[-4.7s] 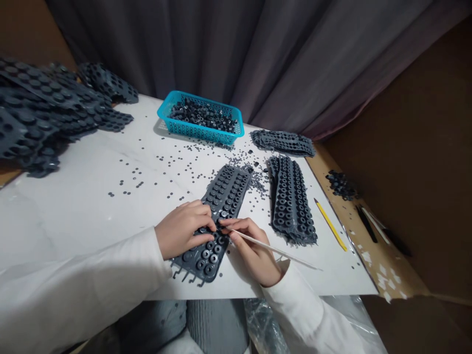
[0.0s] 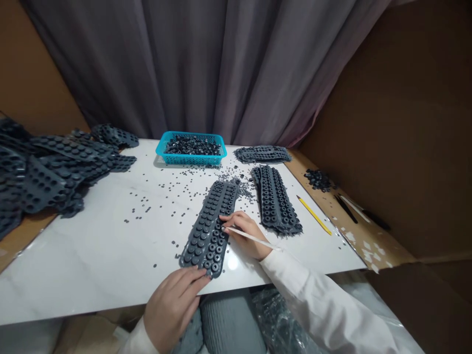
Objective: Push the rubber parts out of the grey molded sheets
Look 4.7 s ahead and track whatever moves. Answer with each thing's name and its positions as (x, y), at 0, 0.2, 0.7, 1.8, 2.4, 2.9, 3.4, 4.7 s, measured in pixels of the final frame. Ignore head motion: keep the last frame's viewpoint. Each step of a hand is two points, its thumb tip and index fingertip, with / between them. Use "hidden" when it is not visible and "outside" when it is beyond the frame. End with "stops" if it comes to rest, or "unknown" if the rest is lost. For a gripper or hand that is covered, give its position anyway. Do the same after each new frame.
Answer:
long white tweezers tool: (252, 238) (249, 247) (252, 231) (252, 218) (250, 218) (258, 211) (261, 209) (255, 212)
left hand: (192, 290)/(211, 279) (192, 289)/(211, 278) (192, 289)/(211, 278) (192, 289)/(212, 278) (191, 289)/(211, 276) (191, 291)/(204, 269) (188, 287)/(204, 271) (219, 212)/(219, 212)
right hand: (226, 228)/(224, 230) (226, 224)/(223, 227) (228, 222)/(224, 223) (231, 205)/(228, 205) (234, 201)/(228, 200) (235, 201)/(233, 201) (237, 201)/(236, 202) (226, 213)/(227, 213)

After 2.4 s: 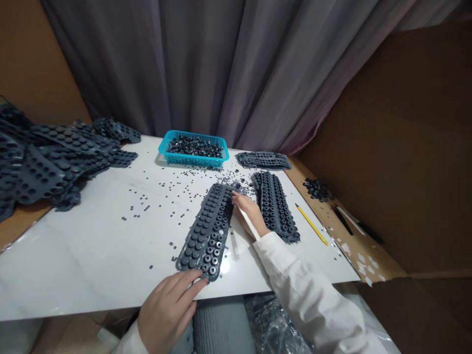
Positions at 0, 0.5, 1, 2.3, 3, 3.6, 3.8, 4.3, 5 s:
long white tweezers tool: (249, 223) (258, 217) (262, 215) (255, 218) (256, 219) (255, 220) (255, 222) (253, 228) (252, 223)
left hand: (187, 293)/(208, 281) (187, 295)/(201, 273) (184, 291)/(201, 275) (219, 215)/(219, 216) (218, 214)/(218, 216) (219, 213)/(218, 216) (219, 213)/(217, 216) (219, 213)/(218, 216) (219, 210)/(221, 207)
right hand: (234, 205)/(228, 204) (236, 205)/(233, 205) (238, 206)/(236, 207) (227, 217)/(227, 217) (227, 216)/(226, 216) (227, 216)/(226, 216) stops

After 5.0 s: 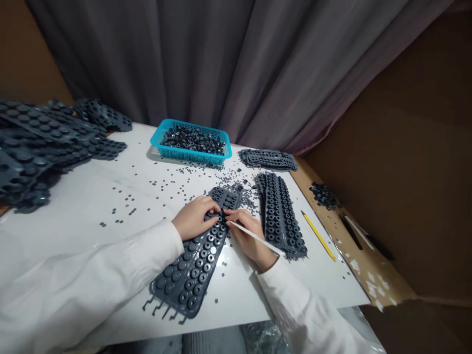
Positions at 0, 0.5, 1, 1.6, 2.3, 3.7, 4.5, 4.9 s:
long white tweezers tool: (255, 237) (247, 251) (255, 230) (248, 241) (264, 216) (263, 218) stops
left hand: (218, 217)/(220, 213) (217, 219)/(220, 213) (218, 220)/(221, 212) (218, 220)/(221, 211) (218, 209)/(223, 204) (224, 207)/(223, 209) stops
right hand: (229, 222)/(225, 222) (225, 223)/(219, 221) (230, 216)/(228, 216) (231, 213)/(225, 212) (236, 206)/(236, 208) (232, 209)/(232, 211) stops

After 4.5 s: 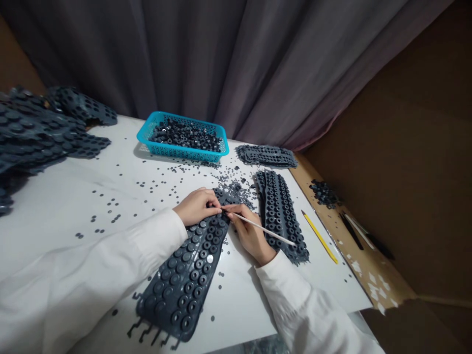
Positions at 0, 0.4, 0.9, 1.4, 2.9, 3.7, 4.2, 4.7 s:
long white tweezers tool: (263, 228) (262, 225) (260, 228) (247, 242) (257, 217) (259, 220) (255, 226) (240, 237)
left hand: (221, 210)/(220, 211) (221, 210)/(220, 212) (219, 213)/(221, 208) (218, 213)/(220, 210) (219, 214)/(219, 211) (216, 205)/(217, 202) (210, 203)/(212, 199) (208, 208)/(214, 203)
right hand: (230, 213)/(226, 215) (232, 211)/(228, 214) (232, 213)/(229, 213) (227, 215)/(221, 215) (233, 203)/(231, 203) (236, 200)/(234, 197) (223, 211)/(222, 211) (216, 218)/(213, 217)

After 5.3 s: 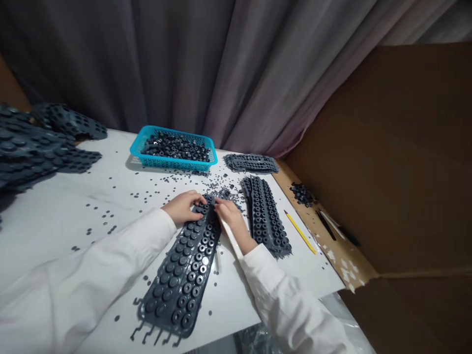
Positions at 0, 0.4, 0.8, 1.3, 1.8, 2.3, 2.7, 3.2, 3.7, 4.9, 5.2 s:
long white tweezers tool: (232, 239) (235, 233) (233, 236) (234, 237) (234, 241) (239, 241) (237, 246) (234, 261) (234, 255) (249, 225) (243, 212)
left hand: (201, 215)/(207, 206) (199, 217)/(203, 209) (199, 218)/(202, 213) (197, 220)/(203, 213) (198, 219)/(203, 213) (197, 220)/(203, 213) (197, 220)/(203, 213) (197, 220)/(203, 213) (197, 220)/(203, 213) (203, 216)/(198, 207) (194, 221)/(188, 205)
right hand: (216, 212)/(211, 212) (210, 222)/(208, 221) (208, 225)/(206, 226) (215, 219)/(209, 219) (207, 231)/(204, 233) (214, 225)/(209, 225) (205, 238)/(203, 240) (209, 234)/(199, 230) (210, 229)/(201, 229) (219, 218)/(219, 220) (217, 208)/(217, 208)

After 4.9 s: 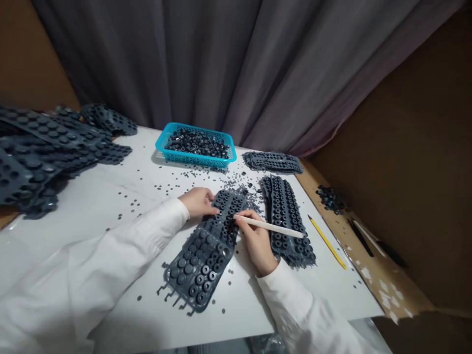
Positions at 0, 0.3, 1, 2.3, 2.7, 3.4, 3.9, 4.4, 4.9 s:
grey molded rubber sheet: (212, 239) (209, 239) (206, 243) (202, 244) (201, 246) (200, 247) stops
long white tweezers tool: (268, 226) (262, 213) (264, 211) (257, 234) (258, 232) (257, 236) (255, 229) (256, 238) (255, 242)
left hand: (220, 213)/(215, 202) (211, 217)/(205, 200) (214, 224)/(206, 211) (210, 215)/(198, 212) (210, 217)/(197, 214) (211, 221)/(200, 214) (209, 221)/(205, 215) stops
right hand: (237, 216)/(236, 218) (235, 205)/(235, 205) (239, 203)/(238, 203) (222, 223)/(220, 223) (223, 224)/(223, 224) (222, 224)/(220, 224) (223, 222)/(222, 223) (220, 227)/(219, 225) (220, 227)/(218, 227)

